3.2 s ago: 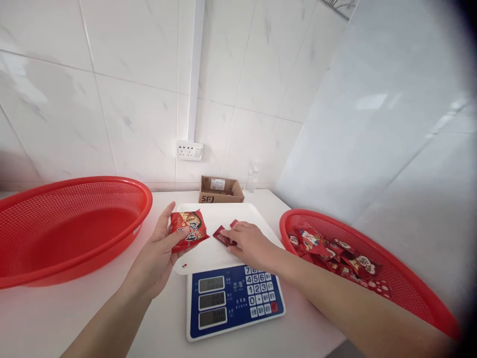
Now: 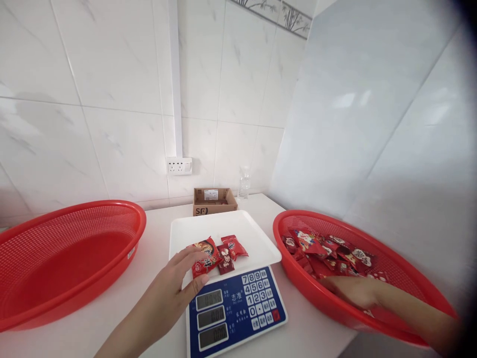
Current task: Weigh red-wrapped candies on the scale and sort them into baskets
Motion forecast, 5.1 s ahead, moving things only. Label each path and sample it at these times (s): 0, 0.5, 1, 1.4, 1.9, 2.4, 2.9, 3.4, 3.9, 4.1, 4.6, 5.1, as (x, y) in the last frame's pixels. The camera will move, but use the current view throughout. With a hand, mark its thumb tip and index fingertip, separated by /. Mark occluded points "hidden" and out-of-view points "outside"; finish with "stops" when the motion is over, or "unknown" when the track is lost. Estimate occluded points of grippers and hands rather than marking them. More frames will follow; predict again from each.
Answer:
bright red candy packet: (235, 247) (235, 247) (235, 247) (235, 247) (235, 247) (235, 247) (235, 247) (235, 247) (235, 247) (235, 247) (242, 254) (242, 255)
small red polka-dot candy: hidden hidden hidden (221, 223) (219, 233) (218, 243) (216, 233) (217, 238) stops
small red candy: hidden hidden hidden hidden hidden hidden hidden (231, 226) (226, 231) (232, 232) (230, 234) (228, 235)
left hand: (205, 272)/(210, 256) (205, 275)/(210, 259) (207, 277)/(212, 259) (206, 277)/(211, 259) (206, 277)/(212, 259) (205, 281)/(213, 259) (205, 285)/(215, 262) (204, 286)/(213, 263) (205, 283)/(213, 261) (206, 285)/(213, 262) (206, 287)/(213, 264) (202, 270)/(206, 253)

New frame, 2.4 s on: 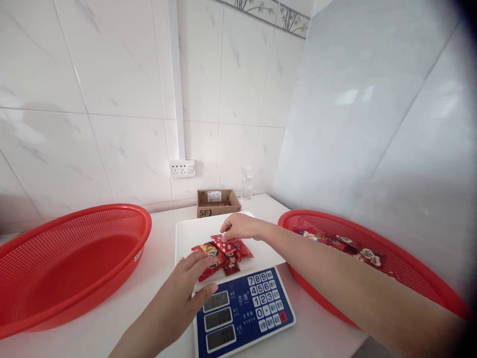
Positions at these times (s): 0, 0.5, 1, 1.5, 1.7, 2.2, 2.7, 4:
small red polka-dot candy: (223, 244) (221, 234) (222, 239) stops
small red candy: hidden hidden (235, 226) (230, 231) (236, 233) (234, 234) stops
left hand: (212, 282)/(218, 259) (212, 286)/(221, 263) (211, 287)/(218, 263) (211, 284)/(218, 262) (212, 286)/(219, 263) (213, 287)/(219, 265) (208, 270)/(212, 254) (211, 274)/(214, 258)
right hand: (224, 241)/(224, 241) (219, 238)/(224, 240) (236, 233)/(227, 223) (232, 236)/(227, 222) (237, 245)/(229, 226) (232, 240)/(223, 241) (296, 236)/(285, 226) unknown

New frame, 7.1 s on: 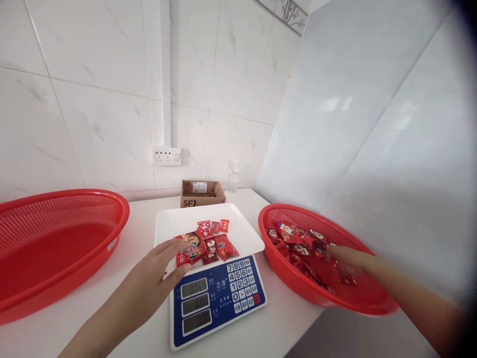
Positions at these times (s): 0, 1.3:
left hand: (186, 260)/(190, 243) (234, 310)/(212, 327)
right hand: (331, 262)/(331, 257) (244, 299)/(242, 317)

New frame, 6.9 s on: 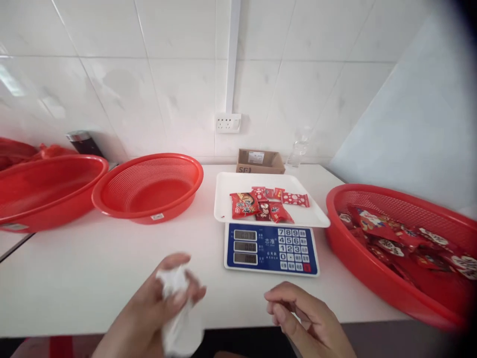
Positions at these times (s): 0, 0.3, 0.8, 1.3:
white tissue: hidden (243, 263) (257, 258) (268, 264)
right hand: (276, 305)/(267, 302) (276, 301)/(272, 299) (289, 273)/(288, 283) (295, 268)/(293, 272)

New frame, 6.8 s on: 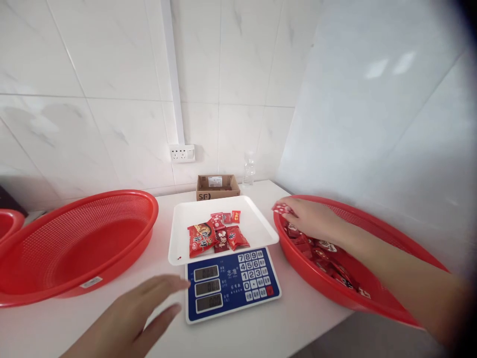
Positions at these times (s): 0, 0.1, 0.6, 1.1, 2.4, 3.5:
long red polka-dot candy: (282, 208) (305, 220) hidden hidden hidden (328, 260)
right hand: (286, 212)/(277, 209) (305, 218)/(296, 215) (237, 248)/(227, 233) (249, 227)/(235, 221) (256, 215)/(246, 211) (270, 305)/(262, 294)

